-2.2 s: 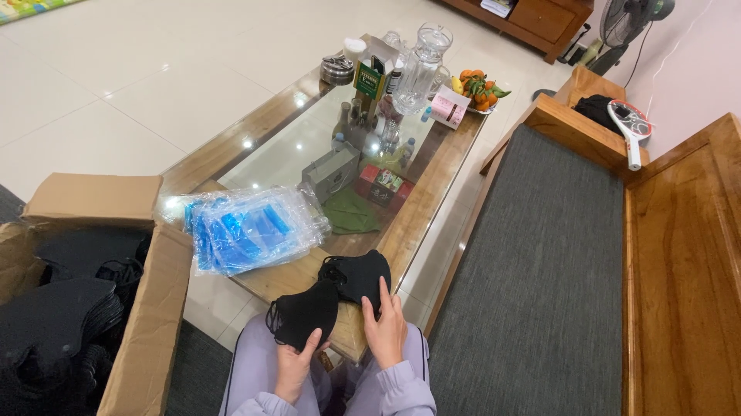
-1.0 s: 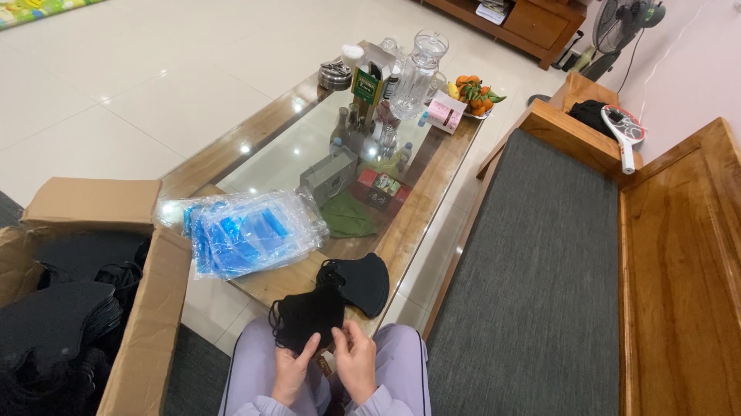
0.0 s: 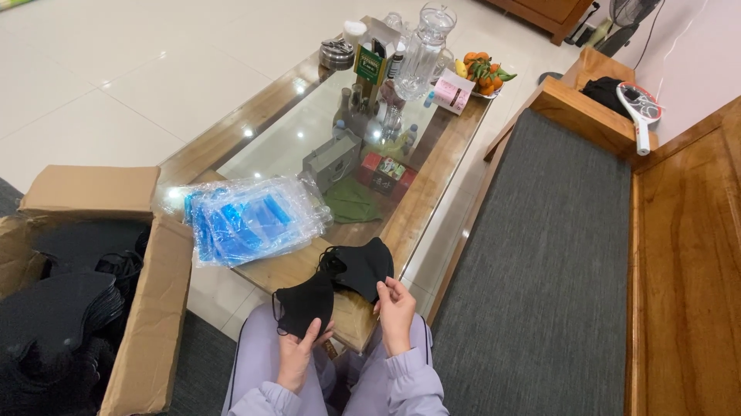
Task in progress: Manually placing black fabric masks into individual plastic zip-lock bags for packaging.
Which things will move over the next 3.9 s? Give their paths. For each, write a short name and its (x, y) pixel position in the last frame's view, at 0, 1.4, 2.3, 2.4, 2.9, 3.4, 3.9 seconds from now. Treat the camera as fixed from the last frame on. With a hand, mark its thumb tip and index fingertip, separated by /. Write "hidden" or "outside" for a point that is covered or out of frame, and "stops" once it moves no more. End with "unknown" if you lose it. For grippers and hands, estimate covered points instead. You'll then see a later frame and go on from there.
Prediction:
black fabric mask: (304, 307) (308, 306) (314, 309) (312, 310) (315, 307) (365, 263) (365, 265)
left hand: (318, 324)/(318, 308) (321, 323)/(322, 312) (322, 327)/(321, 322) (322, 327)/(321, 324) (320, 326)/(324, 318) stops
right hand: (381, 286)/(383, 280) (372, 288)/(380, 270) (340, 327)/(342, 318) (338, 329)/(339, 325) (348, 321)/(346, 307) (379, 283)/(380, 280) (373, 287)/(390, 267)

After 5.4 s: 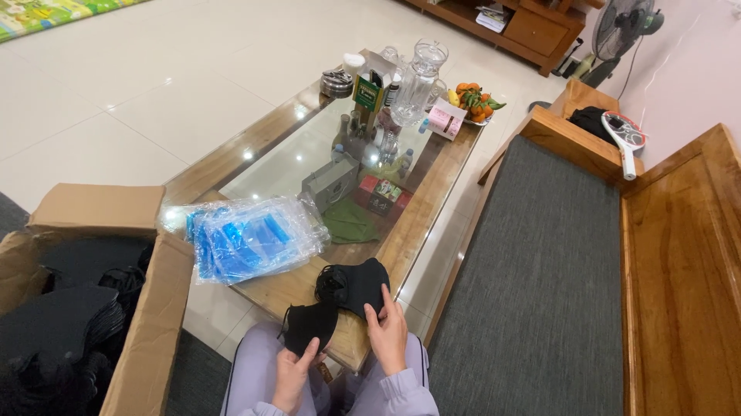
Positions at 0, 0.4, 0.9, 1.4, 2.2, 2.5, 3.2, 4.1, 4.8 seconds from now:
stack of black fabric masks: (359, 287) (359, 287) (359, 287) (365, 289) (365, 303) (364, 312) (364, 315) (345, 314) (345, 316)
thin stack of black fabric masks: (309, 327) (322, 319) (351, 292) hidden hidden hidden hidden hidden hidden
left hand: (316, 343)/(321, 336) (324, 341)/(325, 336) (327, 346)/(326, 335) (322, 345)/(322, 328) (357, 314)/(366, 282) (351, 321)/(365, 285) (332, 320)/(370, 277) (314, 295)/(324, 283) (314, 294)/(338, 286)
right hand: (369, 307)/(384, 287) (336, 341)/(340, 331) (369, 300)/(373, 292) (374, 299)/(402, 282) (354, 317)/(377, 291) (351, 328)/(369, 301) (357, 327)/(364, 301) (355, 321)/(349, 307) (358, 321)/(353, 305)

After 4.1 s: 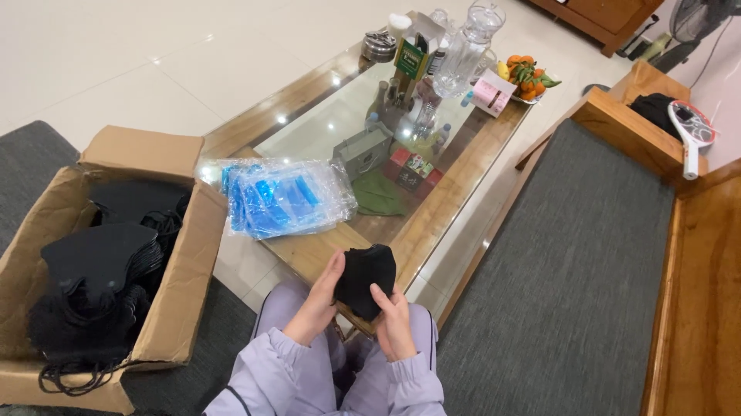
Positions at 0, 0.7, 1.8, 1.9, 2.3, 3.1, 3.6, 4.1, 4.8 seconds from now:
stack of black fabric masks: (366, 278) (369, 282) (381, 275) (381, 275) (382, 277) (387, 271) (373, 282) (371, 277) (407, 279)
clear zip-lock bag with blue strip: hidden hidden (291, 198) (292, 199) (311, 207) (337, 241) (351, 245) (358, 248) (396, 243)
clear zip-lock bag with blue strip: hidden hidden hidden hidden hidden (327, 249) (338, 246) (343, 250) (359, 249)
left hand: (337, 259)/(346, 250) (337, 259)/(360, 254) (300, 230)/(301, 205) (295, 229)/(298, 225) (305, 237)/(319, 219) (353, 261)/(347, 259) (349, 276)/(349, 275) (307, 230)/(309, 217) (328, 231)/(338, 213)
right hand: (374, 289)/(370, 276) (377, 290)/(374, 274) (388, 279)/(388, 268) (387, 279)/(387, 268) (389, 281)/(388, 269) (385, 265)/(394, 260) (369, 272)/(378, 270) (370, 269)/(378, 263) (423, 277)/(414, 268)

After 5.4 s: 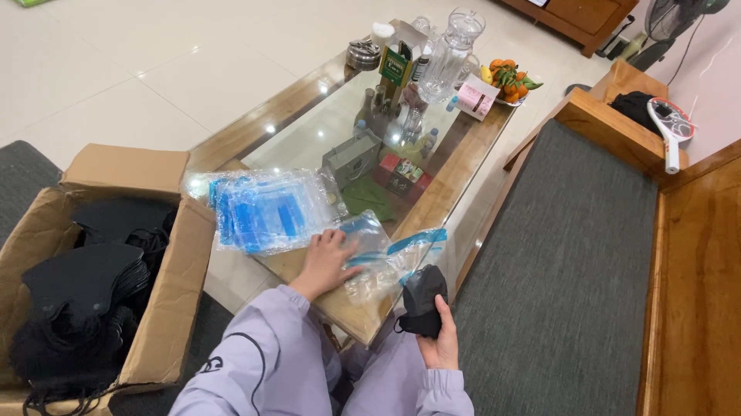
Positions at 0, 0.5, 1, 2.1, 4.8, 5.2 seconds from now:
stack of black fabric masks: (424, 300) (433, 302) (405, 298) (349, 286) (511, 369) (511, 369)
clear zip-lock bag with blue strip: (411, 266) (426, 268) (389, 262) (350, 288) (514, 363) (514, 363)
clear zip-lock bag with blue strip: (364, 251) (334, 179) (297, 207) stops
left hand: (365, 267)/(359, 233) (324, 203)/(318, 187) (333, 272)/(327, 236) (329, 285)/(339, 270) unknown
right hand: (439, 301)/(432, 291) (449, 303)/(440, 291) (419, 298)/(416, 282) (393, 306)/(420, 283) (384, 313)/(404, 294) (385, 308)/(399, 294)

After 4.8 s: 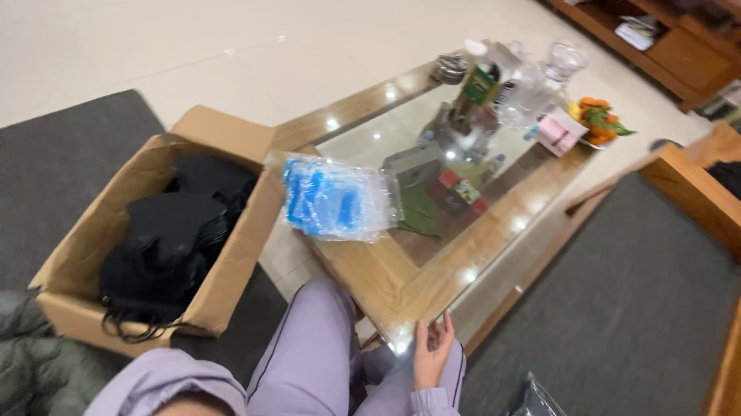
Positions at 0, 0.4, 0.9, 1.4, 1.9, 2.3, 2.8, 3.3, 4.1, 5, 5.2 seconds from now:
thick stack of black fabric masks: (171, 225) (171, 225) (180, 220) (168, 187) (417, 298) (415, 304) (415, 302) (401, 296) (389, 291) (378, 278) (378, 276)
black fabric mask: hidden hidden hidden hidden hidden hidden hidden (409, 293) (415, 290) (433, 289) (431, 287)
right hand: (420, 329)/(443, 316) (421, 325)/(437, 314) (421, 327)/(435, 317) (421, 326)/(438, 317) (415, 328)/(446, 292) (414, 322)/(432, 294) (413, 317)/(423, 298) (416, 314)/(425, 293) (424, 320)/(427, 310) (438, 308)/(451, 296) (436, 308)/(448, 296)

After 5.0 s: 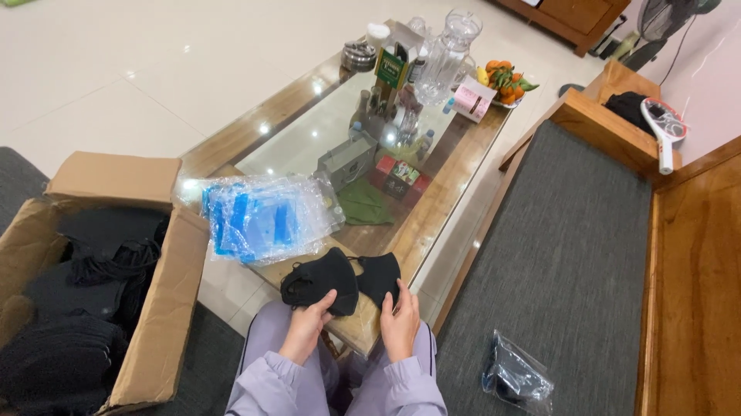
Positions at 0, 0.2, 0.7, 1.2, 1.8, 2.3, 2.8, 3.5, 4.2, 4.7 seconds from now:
black fabric mask: (325, 281) (325, 279) (326, 283) (326, 286) (326, 290) (348, 283) (365, 281) (378, 279) stops
left hand: (331, 295)/(333, 288) (330, 295)/(333, 288) (330, 299)/(331, 294) (329, 302)/(331, 299) (343, 305)/(323, 308) (337, 306)/(339, 305) (328, 304)/(331, 295) stops
right hand: (389, 296)/(399, 280) (387, 297)/(396, 281) (388, 299)/(394, 283) (388, 301)/(394, 286) (353, 305)/(357, 283) (353, 317)/(357, 308) (382, 302)/(387, 295) (381, 300)/(395, 284) stops

